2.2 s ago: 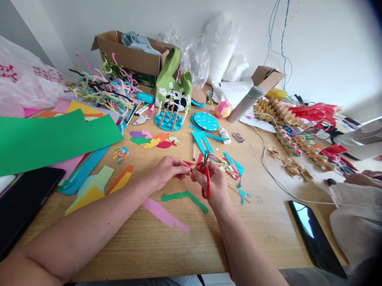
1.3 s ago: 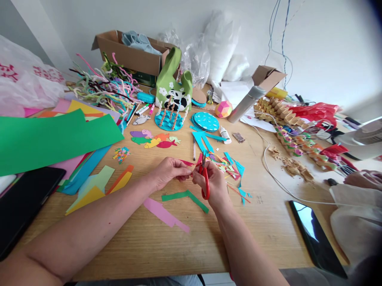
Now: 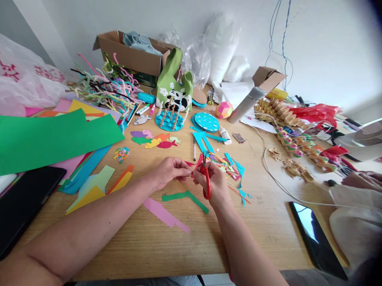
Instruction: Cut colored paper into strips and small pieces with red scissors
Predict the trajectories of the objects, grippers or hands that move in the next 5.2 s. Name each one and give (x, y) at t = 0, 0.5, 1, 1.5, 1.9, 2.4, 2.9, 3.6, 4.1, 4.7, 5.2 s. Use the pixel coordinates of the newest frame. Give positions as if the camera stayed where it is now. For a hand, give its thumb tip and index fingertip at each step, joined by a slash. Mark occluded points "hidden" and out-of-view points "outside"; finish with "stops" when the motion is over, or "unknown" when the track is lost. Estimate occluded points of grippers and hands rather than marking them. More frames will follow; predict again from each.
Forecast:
red scissors: (206, 175) (205, 175) (208, 173) (205, 176) (198, 181) stops
left hand: (194, 173)/(191, 174) (194, 174)/(192, 176) (193, 172)/(191, 175) (195, 174)/(191, 176) (189, 162)/(188, 164) stops
right hand: (190, 173)/(202, 172) (190, 173)/(200, 173) (193, 171)/(199, 172) (189, 172)/(199, 173) (185, 172)/(191, 178) (184, 174)/(190, 181) stops

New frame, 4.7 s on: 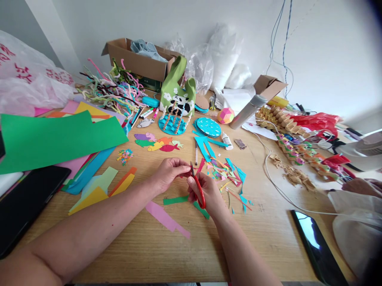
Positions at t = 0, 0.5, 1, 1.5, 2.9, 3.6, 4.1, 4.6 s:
red scissors: (198, 187) (198, 187) (198, 187) (198, 187) (215, 175) (194, 173) (200, 173) (221, 179)
red paper strip: (187, 173) (186, 173) (186, 173) (186, 172) (188, 166) (186, 166) (191, 165) (189, 159)
left hand: (193, 169)/(191, 170) (192, 168)/(190, 169) (191, 167)/(190, 168) (190, 166)/(189, 168) (186, 170)/(189, 164) (181, 165)/(186, 167) (191, 165)/(191, 161) (188, 157)/(186, 159)
right hand: (186, 179)/(192, 185) (185, 179)/(193, 185) (184, 180)/(193, 186) (183, 180)/(193, 186) (205, 165)/(215, 172) (197, 171)/(196, 168) (200, 170)/(203, 170) (212, 164)/(221, 171)

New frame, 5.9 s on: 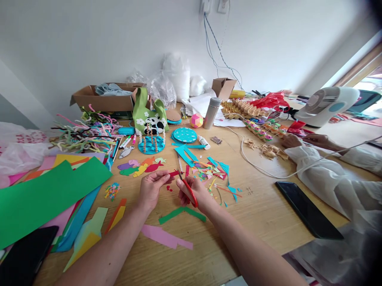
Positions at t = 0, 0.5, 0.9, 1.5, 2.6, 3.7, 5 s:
red scissors: (188, 189) (188, 189) (190, 186) (199, 177) (190, 185) (184, 193) (183, 193)
red paper strip: (174, 174) (174, 174) (176, 173) (175, 171) (176, 181) (166, 176) (164, 179)
left hand: (172, 176)/(168, 173) (172, 176)/(171, 172) (173, 175)/(174, 170) (173, 175)/(175, 168) (176, 180)/(175, 172) (171, 176)/(171, 177) (173, 179)/(173, 182)
right hand: (174, 180)/(183, 189) (173, 182)/(185, 188) (175, 180)/(187, 186) (193, 164)/(194, 179) (176, 181)/(188, 179) (169, 190)/(181, 193) (170, 191)/(181, 194)

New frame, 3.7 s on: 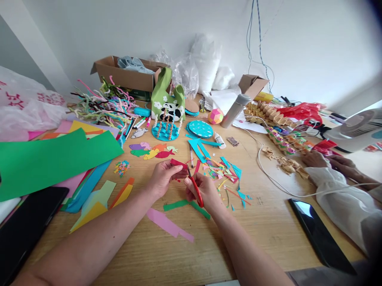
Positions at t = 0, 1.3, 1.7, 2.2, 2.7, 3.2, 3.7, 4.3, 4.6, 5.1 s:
left hand: (185, 167)/(184, 168) (187, 171)/(186, 173) (186, 171)/(185, 173) (187, 172)/(186, 172) (186, 171)/(184, 173) (186, 173)/(185, 174) stops

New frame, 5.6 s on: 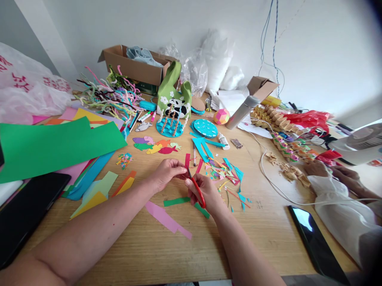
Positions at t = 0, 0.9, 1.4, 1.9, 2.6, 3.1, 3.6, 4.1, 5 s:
red paper strip: (187, 162) (190, 163) (193, 165) (194, 166) (196, 170) (197, 172) (196, 175) (196, 177) (186, 175)

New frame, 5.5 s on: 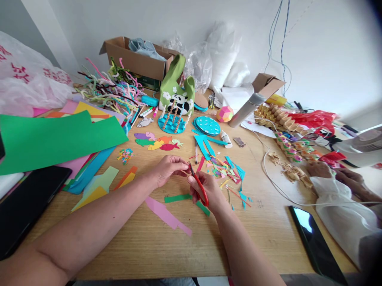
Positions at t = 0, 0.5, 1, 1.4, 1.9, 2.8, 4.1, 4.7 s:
red paper strip: (187, 171) (188, 172) (188, 172) (188, 172) (187, 171) (187, 172) hidden (184, 179)
left hand: (191, 167)/(190, 168) (192, 169)/(192, 169) (191, 170)/(192, 171) (191, 171)/(191, 171) (190, 168)/(191, 169) (191, 169)/(190, 170) (182, 172)/(182, 175) (188, 179)/(187, 179)
right hand: (185, 178)/(193, 184) (185, 177)/(193, 184) (184, 179)/(192, 184) (185, 177)/(192, 184) (185, 178)/(193, 184) (184, 179)/(194, 185) (186, 178)/(195, 184) (190, 172)/(198, 180)

